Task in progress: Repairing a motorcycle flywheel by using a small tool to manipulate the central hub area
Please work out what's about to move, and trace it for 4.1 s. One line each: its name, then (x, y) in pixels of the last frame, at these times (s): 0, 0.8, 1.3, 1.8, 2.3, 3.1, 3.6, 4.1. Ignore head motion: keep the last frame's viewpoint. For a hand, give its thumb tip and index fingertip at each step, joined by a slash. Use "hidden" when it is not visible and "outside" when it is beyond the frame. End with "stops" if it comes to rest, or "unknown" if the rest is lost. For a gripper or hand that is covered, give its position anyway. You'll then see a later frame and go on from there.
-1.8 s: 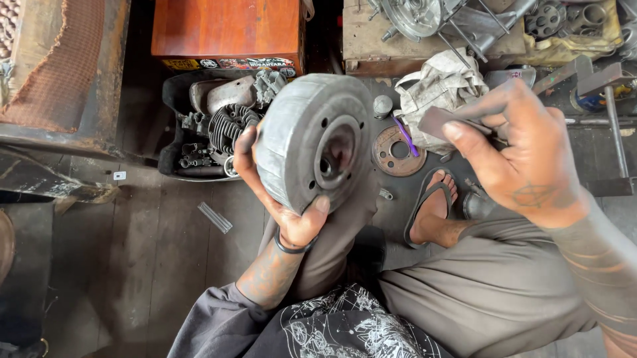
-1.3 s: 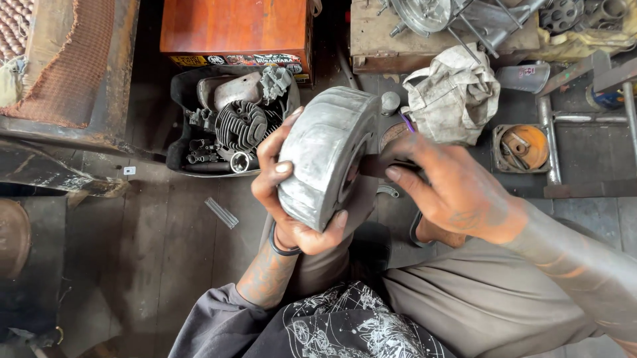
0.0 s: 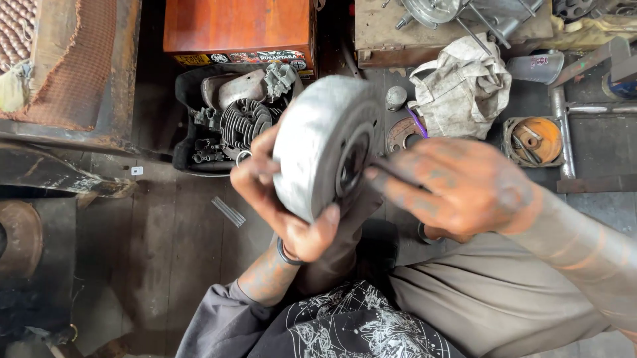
round gray metal flywheel: (326, 147) (332, 131) (336, 137) (348, 130) (345, 131) (342, 130) (340, 130) (328, 131)
small folded piece of dark sandpaper: (384, 167) (374, 146) (378, 149) (375, 174) (374, 177) (377, 172) (376, 152) (399, 175)
left hand: (329, 206)/(274, 168) (334, 190)/(282, 157) (340, 193)/(287, 156) (343, 189)/(295, 148) (338, 189)/(291, 146) (330, 180)/(284, 129) (343, 182)/(281, 140) (312, 177)/(259, 134)
right hand: (411, 212)/(374, 170) (397, 167)/(369, 155) (396, 166)/(372, 159) (392, 184)/(372, 170) (399, 176)/(373, 168) (394, 170)/(369, 159) (396, 158)/(374, 145) (409, 172)/(390, 171)

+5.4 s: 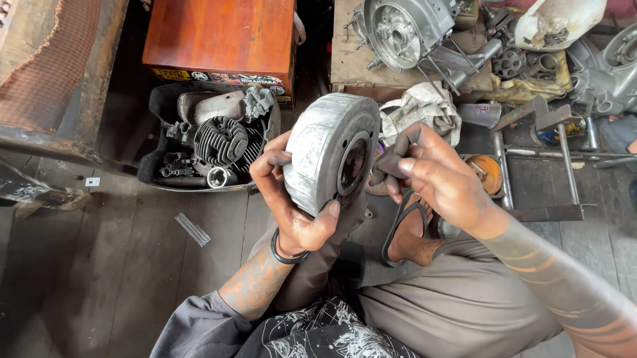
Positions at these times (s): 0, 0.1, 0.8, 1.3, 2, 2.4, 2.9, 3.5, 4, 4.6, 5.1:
round gray metal flywheel: (331, 154) (332, 155) (326, 153) (327, 151) (308, 152) (299, 149) (317, 154) (332, 152) (328, 143) stops
small folded piece of dark sandpaper: (392, 164) (395, 159) (393, 166) (389, 166) (339, 162) (339, 162) (348, 197) (374, 165) (362, 160) (370, 163) (363, 164)
left hand: (332, 203)/(289, 161) (332, 204)/(288, 161) (324, 199)/(278, 157) (325, 199)/(282, 157) (309, 203)/(264, 162) (299, 199)/(256, 159) (312, 206)/(272, 161) (328, 205)/(293, 163) (321, 191)/(283, 144) (320, 195)/(287, 149) (316, 192)/(283, 146)
right hand: (404, 165)/(401, 158) (407, 158)/(402, 153) (398, 164)/(397, 124) (408, 160)/(414, 143) (364, 187)/(339, 171) (354, 189)/(335, 169) (363, 218)/(347, 190) (389, 174)/(361, 172) (384, 170)/(355, 165) (383, 181)/(359, 168) (383, 175)/(358, 175)

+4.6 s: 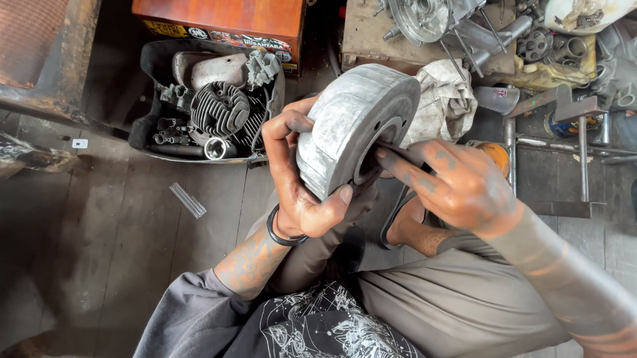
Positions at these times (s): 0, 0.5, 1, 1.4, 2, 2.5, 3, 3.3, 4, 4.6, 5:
round gray metal flywheel: (356, 129) (355, 128) (354, 129) (346, 130) (343, 124) (344, 127) (343, 137) (338, 134) (340, 132) (352, 136) (349, 137)
small folded piece of dark sandpaper: (393, 150) (385, 151) (386, 159) (389, 158) (382, 147) (391, 156) (378, 157) (376, 156) (380, 154) (395, 150) (388, 155)
left hand: (342, 187)/(306, 130) (338, 184)/(302, 127) (335, 182)/(303, 123) (332, 183)/(295, 125) (329, 181)/(293, 122) (333, 183)/(294, 126) (341, 194)/(298, 142) (334, 191)/(289, 140) (336, 189)/(291, 137) (348, 191)/(303, 140) (346, 195)/(301, 142)
right hand: (407, 171)/(381, 156) (406, 164)/(379, 162) (418, 167)/(385, 166) (419, 166)/(383, 161) (412, 162)/(374, 154) (402, 180)/(376, 158) (387, 181)/(370, 167) (386, 184)/(366, 164) (368, 191)/(369, 158) (400, 170)/(392, 163) (395, 166)/(395, 151)

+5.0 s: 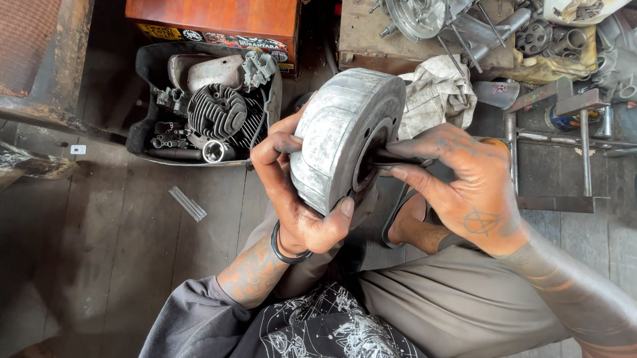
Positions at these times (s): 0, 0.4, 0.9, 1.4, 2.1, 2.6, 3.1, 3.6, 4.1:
round gray metal flywheel: (346, 140) (340, 137) (338, 141) (342, 138) (344, 138) (337, 133) (332, 134) (325, 133) (325, 131)
small folded piece of dark sandpaper: (386, 156) (380, 152) (381, 154) (398, 156) (385, 161) (373, 158) (374, 156) (369, 153) (364, 152)
left hand: (345, 200)/(297, 146) (340, 196)/(290, 144) (337, 199)/(289, 148) (340, 197)/(290, 143) (347, 198)/(297, 146) (337, 195)/(282, 143) (329, 194)/(275, 145) (327, 194)/(269, 148) (329, 192)/(267, 147)
right hand: (394, 168)/(393, 152) (394, 164)/(389, 155) (396, 162)/(391, 155) (416, 153)/(412, 145) (399, 171)/(387, 168) (386, 169)/(381, 158) (392, 163)/(383, 160) (383, 161)/(376, 153) (377, 158)/(373, 152)

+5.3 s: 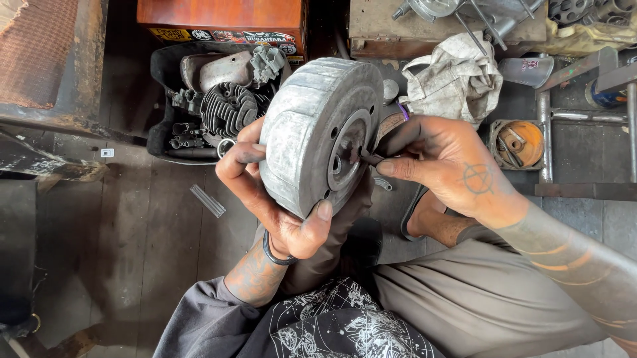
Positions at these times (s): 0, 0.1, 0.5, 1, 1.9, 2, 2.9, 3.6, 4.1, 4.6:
round gray metal flywheel: (321, 137) (322, 137) (332, 137) (347, 146) (339, 152) (340, 152) (349, 140) (356, 136) (350, 134) (346, 130)
small folded piece of dark sandpaper: (370, 158) (370, 158) (371, 160) (386, 162) (381, 167) (381, 163) (388, 158) (390, 144) (385, 141) (382, 138)
left hand: (323, 202)/(262, 155) (324, 202)/(263, 155) (332, 204)/(274, 155) (346, 207)/(294, 158) (342, 215)/(291, 166) (342, 214)/(291, 165) (345, 197)/(297, 141) (352, 194)/(302, 137) (346, 193)/(294, 136) (341, 193)/(292, 136)
right hand: (382, 170)/(383, 154) (382, 171)/(377, 139) (382, 173)/(381, 164) (410, 162)/(396, 163) (395, 171)/(386, 177) (395, 171)/(387, 174) (390, 165)/(398, 149) (394, 154)/(404, 141) (388, 159)/(404, 145) (391, 148)/(413, 133)

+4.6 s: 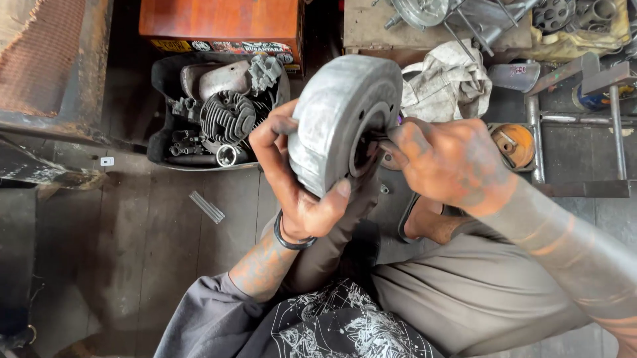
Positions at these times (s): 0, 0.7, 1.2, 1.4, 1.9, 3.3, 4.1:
small folded piece of dark sandpaper: (378, 137) (379, 157) (383, 144) (384, 158) (376, 162) (374, 166) (379, 168)
left hand: (341, 184)/(294, 131) (333, 183)/(290, 126) (339, 187)/(297, 129) (340, 187)/(299, 129) (334, 183)/(296, 120) (324, 186)/(288, 128) (324, 191)/(288, 131)
right hand: (388, 147)/(407, 132) (393, 157)/(401, 154) (409, 145)/(411, 155) (404, 159)/(410, 160) (396, 159)/(402, 157) (386, 161)/(405, 166) (383, 162)/(404, 157)

